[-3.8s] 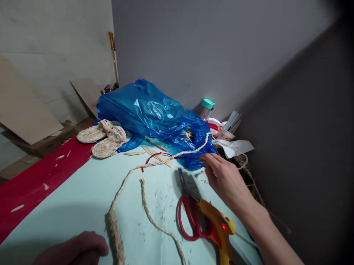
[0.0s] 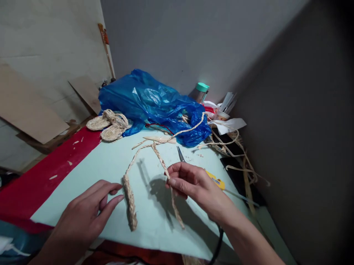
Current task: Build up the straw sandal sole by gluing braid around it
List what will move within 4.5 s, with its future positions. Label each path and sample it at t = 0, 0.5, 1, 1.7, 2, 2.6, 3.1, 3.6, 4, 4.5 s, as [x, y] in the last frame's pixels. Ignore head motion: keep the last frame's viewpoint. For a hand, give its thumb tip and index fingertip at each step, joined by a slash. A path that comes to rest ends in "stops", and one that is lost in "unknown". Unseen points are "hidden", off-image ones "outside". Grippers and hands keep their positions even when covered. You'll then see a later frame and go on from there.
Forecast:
short straw braid piece: [169, 180] [160, 209] [156, 233] [148, 184] [165, 191] [196, 205] [196, 211] [187, 206] [192, 205] [211, 230]
coiled straw sandal sole with braid tail: [130, 202] [130, 202] [130, 202] [133, 190] [143, 205] [171, 203] [178, 187] [180, 184] [178, 183] [157, 180]
left hand: [121, 196]/[121, 190] [145, 228]/[148, 217] outside [116, 198]/[119, 197] [121, 190]/[127, 181] [176, 188]/[176, 179] [186, 181]/[182, 171] [193, 187]/[187, 172] [193, 187]/[187, 169] [168, 184]/[163, 165]
right hand: [167, 179]/[168, 181] [161, 211]/[164, 211] [150, 233]/[150, 241] [133, 198]/[138, 197] [143, 200]/[149, 196] [209, 199]/[192, 207] [210, 227]/[209, 222] [206, 219]/[203, 214] [210, 214]/[209, 213] [233, 200]/[225, 194]

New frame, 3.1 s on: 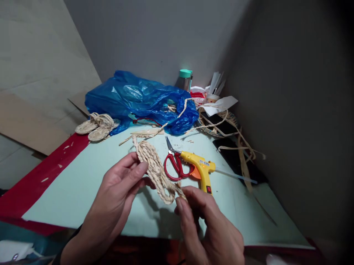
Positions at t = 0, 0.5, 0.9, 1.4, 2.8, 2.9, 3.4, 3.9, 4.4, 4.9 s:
short straw braid piece: [181, 194] [175, 190] [178, 187] [183, 209] [201, 203] [193, 202] [169, 195] [161, 189] [161, 187] [165, 192]
coiled straw sandal sole with braid tail: [156, 172] [158, 167] [157, 167] [135, 169] [142, 186] [135, 180] [134, 177] [143, 173] [147, 172] [149, 176]
left hand: [153, 160]/[153, 152] [161, 165]/[158, 153] [163, 166]/[160, 151] [141, 169]/[140, 153] [146, 181]/[151, 173] [141, 178]/[145, 170] [138, 173]/[143, 163] [151, 173]/[153, 160] [158, 180]/[155, 163] [160, 179]/[155, 170]
right hand: [181, 203]/[177, 198] [182, 197]/[178, 193] [181, 191]/[178, 189] [193, 168]/[191, 166] [256, 187]/[245, 177] [240, 178]/[227, 169] [166, 199]/[156, 199] [173, 200]/[165, 187] [170, 198]/[161, 190] [175, 202]/[166, 191]

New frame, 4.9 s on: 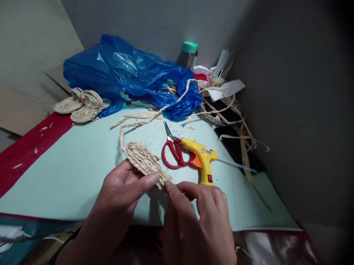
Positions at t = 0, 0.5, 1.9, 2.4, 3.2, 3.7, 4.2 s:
short straw braid piece: [166, 183] [181, 198] [161, 175] [158, 172] [162, 182] [200, 183] [136, 216]
coiled straw sandal sole with braid tail: [148, 165] [150, 166] [132, 156] [125, 157] [116, 166] [115, 178] [115, 178]
left hand: [160, 169]/[154, 157] [163, 166]/[155, 159] [155, 161]/[146, 144] [136, 154]/[136, 148] [110, 166]/[104, 168] [85, 168]/[88, 163] [137, 226]/[138, 216]
right hand: [177, 194]/[168, 182] [180, 194]/[180, 184] [162, 181]/[156, 176] [159, 171]/[156, 178] [167, 182]/[167, 193] [201, 179]/[196, 187] unknown

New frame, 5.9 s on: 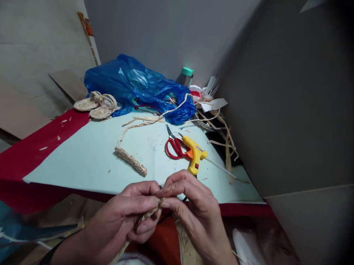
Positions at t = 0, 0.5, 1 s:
short straw braid piece: [145, 216] [156, 196] [164, 181]

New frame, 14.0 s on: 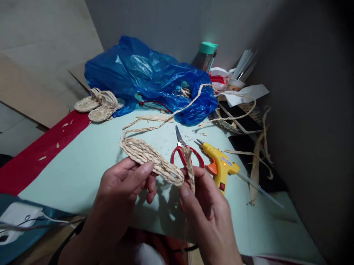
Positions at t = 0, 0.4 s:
right hand: [182, 181]/[182, 172] [198, 201]/[190, 186]

